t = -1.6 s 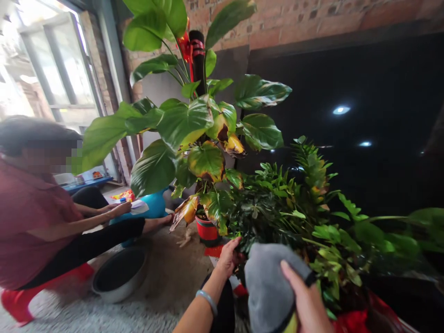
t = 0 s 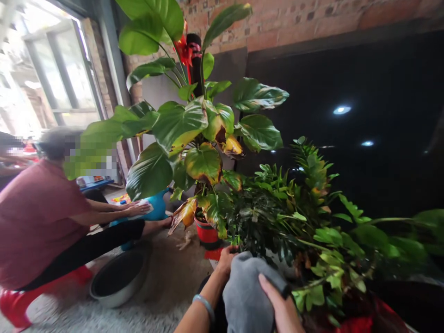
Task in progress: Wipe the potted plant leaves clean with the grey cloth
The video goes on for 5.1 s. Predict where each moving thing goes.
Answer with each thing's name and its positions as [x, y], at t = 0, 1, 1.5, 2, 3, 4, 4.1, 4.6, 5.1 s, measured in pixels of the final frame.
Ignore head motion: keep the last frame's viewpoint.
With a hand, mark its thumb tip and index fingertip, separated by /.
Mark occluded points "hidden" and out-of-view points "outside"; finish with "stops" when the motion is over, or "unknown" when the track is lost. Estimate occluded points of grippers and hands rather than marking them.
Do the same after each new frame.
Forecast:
grey cloth with yellow backing: [250, 292] [253, 289] [249, 289] [252, 290] [280, 248] [289, 230] [266, 278] [269, 298] [268, 297]
left hand: [246, 255]/[242, 249] [242, 251]/[241, 246] [242, 249]/[240, 248] [242, 247]/[240, 253] [247, 251]/[244, 253] [243, 256]/[242, 253] [242, 255]/[242, 251] [253, 276]/[253, 255] [263, 308]/[262, 266]
right hand: [264, 270]/[268, 268] [263, 260]/[262, 262] [259, 261]/[259, 263] [253, 258]/[256, 258] [280, 242]/[280, 243] [288, 230]/[288, 233] [268, 253]/[267, 255] [270, 276]/[274, 268] [271, 283]/[269, 277]

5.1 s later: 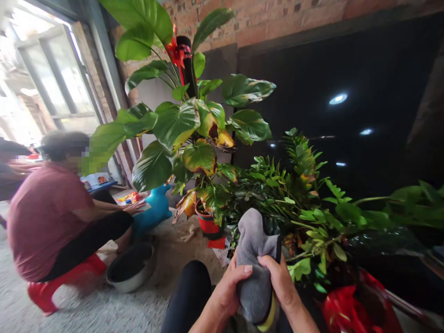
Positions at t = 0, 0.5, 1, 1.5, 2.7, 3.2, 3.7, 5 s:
grey cloth with yellow backing: [257, 265] [256, 267] [253, 264] [250, 250] [253, 222] [237, 206] [231, 228] [252, 231]
left hand: [251, 269]/[254, 243] [258, 268]/[255, 246] [252, 268]/[252, 250] [244, 257]/[245, 239] [257, 228]/[253, 216] [243, 210]/[238, 196] [236, 226]/[232, 218] [248, 228]/[247, 209]
right hand: [261, 254]/[260, 252] [265, 240]/[261, 244] [276, 227]/[278, 228] [268, 223]/[273, 221] unknown

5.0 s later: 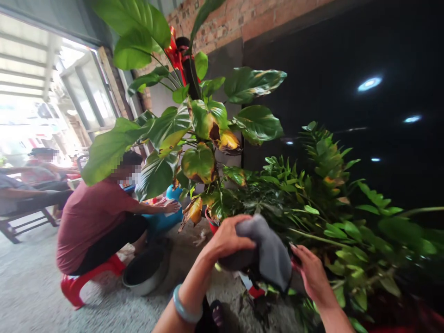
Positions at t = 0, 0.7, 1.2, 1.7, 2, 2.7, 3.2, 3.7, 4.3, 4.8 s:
grey cloth with yellow backing: [262, 248] [282, 202] [277, 195] [282, 199] [257, 263] [279, 205] [274, 230] [275, 225] [282, 214] [256, 242]
left hand: [257, 245]/[256, 220] [274, 226]/[272, 202] [267, 219]/[264, 196] [273, 223]/[270, 199] [253, 248]/[254, 226] [269, 223]/[267, 201] [266, 231]/[261, 211] [268, 228]/[264, 206] [270, 224]/[264, 200] [246, 233]/[242, 214]

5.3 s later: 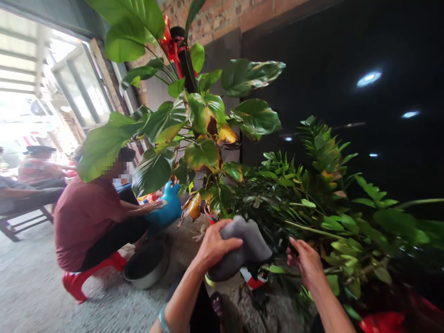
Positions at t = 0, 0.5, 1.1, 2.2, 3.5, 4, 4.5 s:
grey cloth with yellow backing: [241, 248] [266, 286] [258, 264] [277, 200] [256, 240] [259, 233] [259, 232]
left hand: [240, 237]/[234, 221] [259, 276]/[256, 253] [258, 255]/[253, 233] [272, 203]/[267, 183] [258, 249]/[255, 228] [262, 246]/[258, 224] [264, 244]/[259, 222]

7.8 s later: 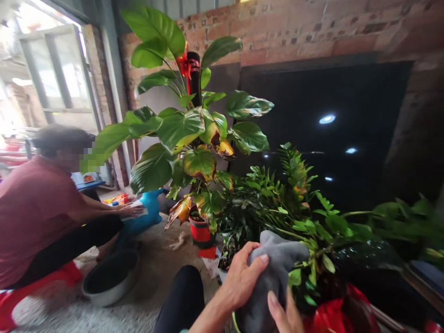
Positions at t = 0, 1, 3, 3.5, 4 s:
grey cloth with yellow backing: [272, 276] [258, 236] [296, 216] [284, 236] [299, 222]
left hand: [266, 259]/[264, 255] [230, 223]/[230, 218] [235, 248]/[232, 242] [235, 249]/[235, 242] [234, 245]/[236, 243]
right hand: [272, 282]/[273, 269] [260, 227]/[258, 228] [287, 218]/[293, 217] [280, 230]/[287, 230] [292, 223]/[299, 223]

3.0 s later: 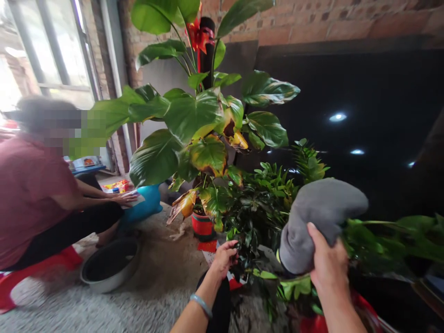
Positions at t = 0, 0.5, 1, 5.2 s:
grey cloth with yellow backing: [316, 224] [300, 244] [319, 231] hidden
right hand: [307, 225]/[310, 223] [297, 238]/[301, 237] [314, 233]/[317, 231] unknown

